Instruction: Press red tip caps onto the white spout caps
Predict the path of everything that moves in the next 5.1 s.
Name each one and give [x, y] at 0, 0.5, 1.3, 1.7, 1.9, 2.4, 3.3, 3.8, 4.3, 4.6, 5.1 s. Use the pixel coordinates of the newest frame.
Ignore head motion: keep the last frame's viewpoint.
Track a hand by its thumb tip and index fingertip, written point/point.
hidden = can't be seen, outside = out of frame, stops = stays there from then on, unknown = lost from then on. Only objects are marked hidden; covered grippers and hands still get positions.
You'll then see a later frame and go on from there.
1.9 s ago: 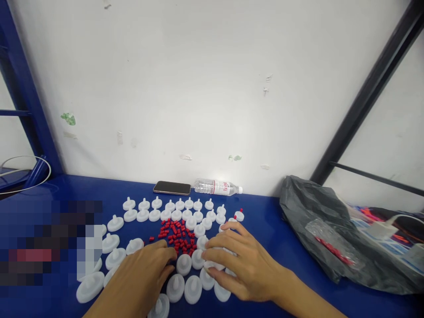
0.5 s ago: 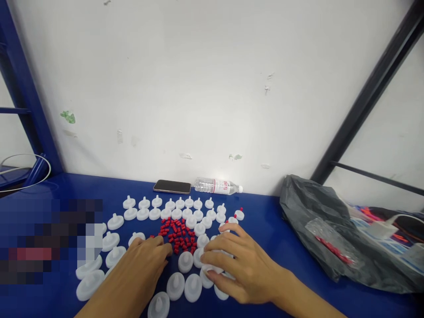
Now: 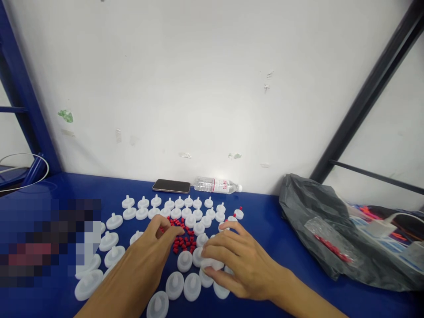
white spout cap: [211, 263] [212, 266] [211, 270] [211, 272] [211, 273] [211, 275] [216, 286] [209, 284] [223, 221] [238, 236] [259, 255]
red tip cap: hidden [191, 248] [197, 263] [199, 265] [201, 267] [202, 270] [218, 313] [223, 259] [227, 221] [234, 219] [245, 215]
left hand: [162, 239]/[181, 241] [185, 251]/[198, 247] [196, 264]/[210, 267] [197, 263]/[211, 268] [199, 265]/[211, 272] [202, 267]/[209, 280] [207, 260]/[222, 251] unknown
right hand: [206, 270]/[203, 256] [203, 278]/[203, 260] [205, 277]/[202, 259] [204, 282]/[202, 259] [205, 283]/[203, 259] [205, 285]/[206, 263] [215, 297]/[210, 296] [209, 302]/[205, 302] [230, 223]/[229, 222] [243, 208]/[246, 214] [245, 233]/[250, 232]

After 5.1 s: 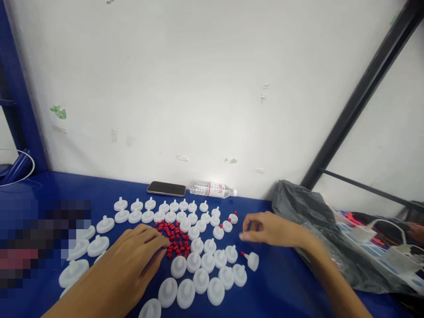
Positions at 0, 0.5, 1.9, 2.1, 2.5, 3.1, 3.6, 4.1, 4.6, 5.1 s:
white spout cap: [252, 261] [241, 249] hidden hidden hidden [236, 227] stops
white spout cap: [220, 259] [220, 259] [221, 237] [218, 237] [220, 254] [220, 267] [213, 262] [213, 262] [220, 268] [216, 267]
red tip cap: hidden hidden hidden hidden hidden hidden hidden [202, 261] [207, 280] [203, 271]
left hand: [159, 248]/[168, 254] [158, 252]/[175, 251] [159, 242]/[177, 240] [164, 239]/[181, 239] [186, 257]/[198, 258] [200, 280]/[212, 280] [194, 271]/[205, 270] [188, 266]/[204, 263] [190, 273]/[204, 281] [196, 271]/[202, 278]
right hand: [240, 238]/[244, 237] [241, 249]/[239, 243] [224, 237]/[229, 237] [223, 235]/[229, 236] [209, 280]/[223, 259] [212, 306]/[227, 276] [209, 290]/[216, 270] [211, 279]/[206, 254] [211, 284]/[209, 253] [211, 274]/[204, 257]

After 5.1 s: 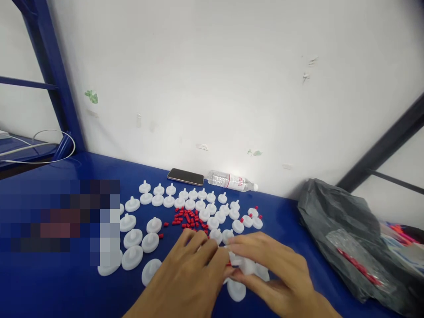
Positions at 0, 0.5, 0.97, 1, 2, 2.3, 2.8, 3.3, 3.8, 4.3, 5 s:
white spout cap: [244, 263] [273, 199] [267, 231] [267, 232] [269, 240] [269, 240] [269, 240] [269, 240] [269, 240] [269, 240] hidden
white spout cap: [250, 246] [250, 246] [250, 246] [250, 246] [255, 224] [250, 233] [252, 228] [222, 227] [222, 240] [231, 252] [257, 218]
red tip cap: [229, 264] [275, 194] [271, 221] [272, 223] hidden hidden hidden hidden hidden [298, 241] hidden
red tip cap: hidden hidden hidden hidden hidden hidden hidden [210, 228] hidden hidden [248, 217]
right hand: [240, 271]/[234, 252] [268, 197]/[272, 200] [262, 232]/[265, 230] [263, 233]/[265, 231] [259, 226]/[260, 229] [256, 235]/[256, 231] [246, 240]/[244, 219] [210, 250]/[212, 222] [216, 257]/[215, 226] [226, 266]/[228, 236] [247, 217]/[247, 215]

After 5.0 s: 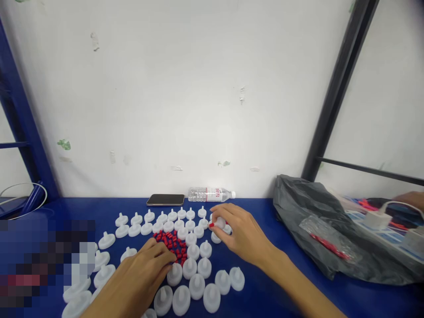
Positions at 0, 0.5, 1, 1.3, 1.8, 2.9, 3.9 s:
white spout cap: [220, 224] [222, 247] [224, 251] hidden hidden hidden hidden
white spout cap: [174, 275] [176, 275] [189, 256] [192, 256] [197, 243] [193, 258] [202, 248]
red tip cap: [211, 225] [221, 238] [225, 243] hidden hidden hidden hidden
left hand: [163, 261]/[175, 266] [175, 262]/[179, 263] [177, 257]/[183, 256] [180, 257]/[184, 252] [166, 270]/[172, 281] [180, 257]/[181, 267] [175, 254]/[177, 261]
right hand: [214, 225]/[213, 223] [221, 244]/[221, 245] [200, 255]/[198, 230] [190, 271]/[186, 245] [198, 254]/[193, 235] [190, 271]/[191, 254] [203, 249]/[194, 240]

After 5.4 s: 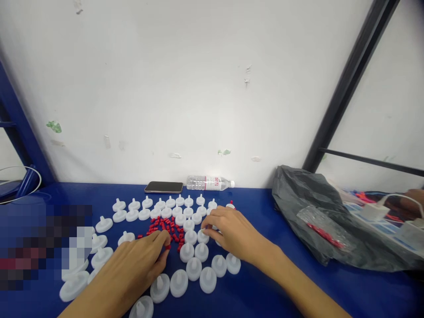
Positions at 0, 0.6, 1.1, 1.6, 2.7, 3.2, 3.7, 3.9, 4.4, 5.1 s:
white spout cap: [203, 236] [207, 225] [192, 249] [193, 248] [191, 238] [192, 258] [193, 249] [215, 213] [212, 224] [203, 235]
white spout cap: [160, 288] [160, 288] [160, 288] [160, 288] [160, 288] [160, 288] [160, 288] [160, 288] [161, 288] [180, 241]
red tip cap: hidden [175, 237] [183, 246] [184, 246] [177, 240] [177, 244] [178, 250] [209, 213] [204, 223] [204, 228]
left hand: [157, 246]/[162, 252] [170, 238]/[177, 237] [183, 249]/[186, 248] [184, 248]/[188, 246] [178, 247]/[181, 238] unknown
right hand: [206, 230]/[204, 230] [199, 234]/[197, 227] [184, 266]/[187, 238] [185, 264]/[187, 238] [187, 259]/[187, 227] [183, 281]/[182, 242] [193, 251]/[184, 232] [211, 214]/[206, 209] [203, 227]/[205, 223] [188, 256]/[186, 221]

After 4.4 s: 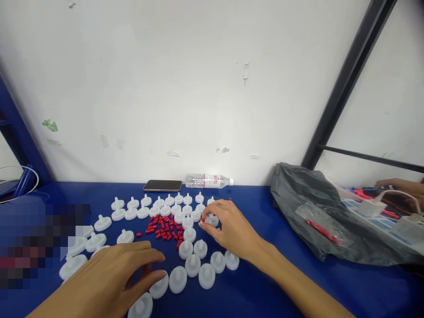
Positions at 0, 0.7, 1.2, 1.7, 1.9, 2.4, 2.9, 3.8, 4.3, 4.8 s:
white spout cap: [211, 221] [201, 232] hidden hidden hidden hidden hidden hidden hidden hidden
white spout cap: [158, 284] [176, 238] [201, 220] [196, 227] [195, 229] [194, 234] [190, 242] [192, 242] [191, 244] [188, 245]
left hand: [164, 266]/[165, 267] [166, 244]/[168, 243] [165, 242]/[181, 244] [162, 246]/[180, 246] [164, 248]/[176, 253] [164, 243]/[165, 245] [182, 247]/[177, 247] [171, 248]/[173, 261] [164, 255]/[169, 267] [150, 262]/[172, 255]
right hand: [201, 224]/[203, 221] [186, 253]/[184, 219] [195, 230]/[194, 212] [192, 237]/[188, 220] [192, 238]/[188, 221] [186, 252]/[188, 228] [182, 262]/[185, 235] [182, 262]/[187, 234] [183, 252]/[186, 235] [179, 255]/[184, 237]

